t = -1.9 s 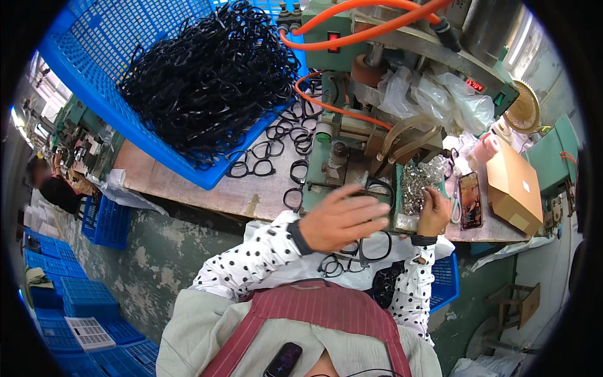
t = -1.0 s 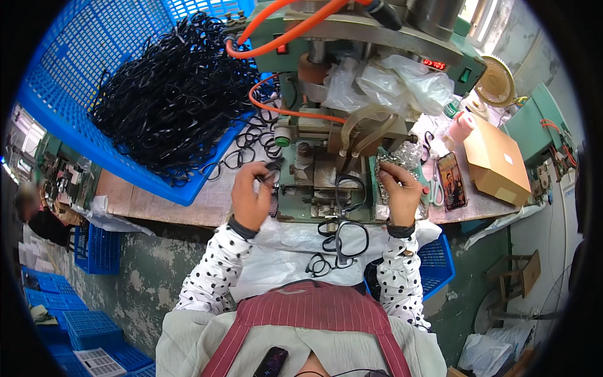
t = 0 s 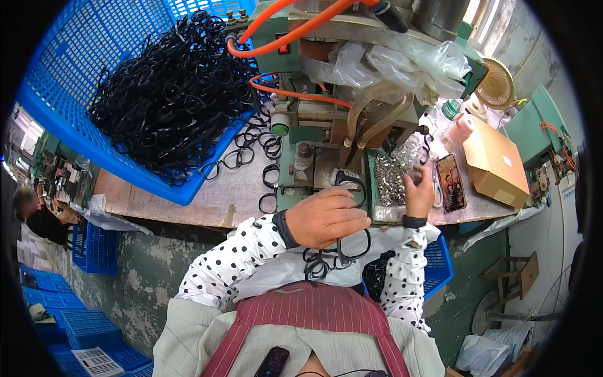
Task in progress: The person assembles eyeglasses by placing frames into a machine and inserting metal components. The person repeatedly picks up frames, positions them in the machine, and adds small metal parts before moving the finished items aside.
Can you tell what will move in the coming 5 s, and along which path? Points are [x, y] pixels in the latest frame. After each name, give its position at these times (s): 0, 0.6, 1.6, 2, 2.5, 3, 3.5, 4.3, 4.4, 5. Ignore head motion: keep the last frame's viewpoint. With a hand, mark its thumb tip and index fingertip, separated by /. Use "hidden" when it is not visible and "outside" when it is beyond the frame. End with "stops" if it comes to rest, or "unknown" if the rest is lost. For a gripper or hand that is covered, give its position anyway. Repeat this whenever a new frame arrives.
black eyeglass frame: [221, 165] [221, 165] [248, 164] [288, 168] [296, 137] [349, 216] [350, 217] [352, 217] [352, 217] hidden
black eyeglass frame: hidden hidden hidden hidden hidden hidden hidden [257, 176] [255, 175] [288, 140]
left hand: [340, 229]/[368, 221] [328, 223]/[339, 207] [250, 158]/[231, 133] [288, 169]/[285, 148] [291, 143]/[293, 133] [339, 222]/[363, 217] [342, 230]/[363, 219] [256, 172]/[257, 167] [256, 173]/[256, 168] [282, 148]/[282, 139]
right hand: [404, 175]/[414, 165] [409, 181]/[410, 181] [375, 181]/[377, 174] [348, 178]/[360, 162] [344, 168]/[367, 157] [407, 169]/[416, 163] [400, 181]/[402, 182] [402, 184]/[404, 179] [401, 185]/[404, 179] [348, 176]/[361, 158]

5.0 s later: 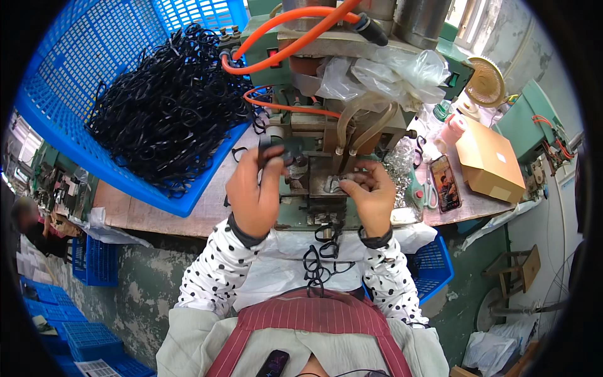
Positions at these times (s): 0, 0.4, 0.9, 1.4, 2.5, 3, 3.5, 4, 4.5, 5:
black eyeglass frame: [281, 151] [311, 191] [347, 222] [350, 228] [350, 228] hidden hidden hidden hidden hidden
black eyeglass frame: hidden [258, 187] [258, 187] [258, 187] [335, 214] [346, 232] [348, 223] stops
black eyeglass frame: [241, 160] [241, 160] [241, 160] [241, 160] [241, 160] [241, 160] [241, 160] [244, 162] [238, 154] [286, 175]
left hand: [277, 159]/[276, 149] [310, 201]/[318, 183] [337, 230]/[357, 221] [280, 191]/[277, 186] [339, 227]/[358, 212] [339, 242]/[360, 232] [337, 233]/[361, 224] [257, 183]/[249, 159] [242, 156]/[239, 151] [285, 176]/[286, 158]
right hand: [342, 182]/[354, 164] [338, 177]/[360, 158] [397, 198]/[405, 194] [400, 188]/[403, 184] [346, 187]/[359, 166] [352, 176]/[370, 153] [392, 187]/[394, 185] [405, 181]/[405, 178] [401, 184]/[401, 180] [367, 177]/[367, 171]

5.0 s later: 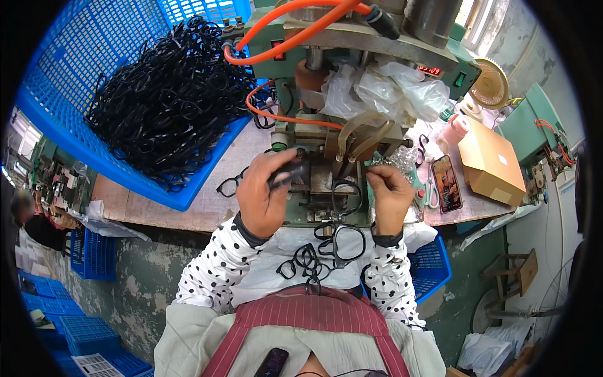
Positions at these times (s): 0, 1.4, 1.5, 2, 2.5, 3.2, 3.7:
black eyeglass frame: [287, 172] [343, 223] [343, 224] [347, 222] [347, 222] hidden hidden
black eyeglass frame: [237, 182] [237, 182] [237, 182] [249, 178] [280, 188] [343, 239] [347, 221]
left hand: [286, 172]/[288, 153] [339, 233]/[361, 222] [342, 237]/[359, 222] [253, 174]/[245, 170] [279, 195]/[283, 179] [339, 246]/[360, 239] [338, 235]/[361, 221]
right hand: [369, 175]/[369, 169] [394, 182]/[397, 180] [399, 184]/[400, 181] [410, 182]/[411, 176] [373, 182]/[373, 173] [340, 175]/[363, 151] [390, 191]/[395, 186]

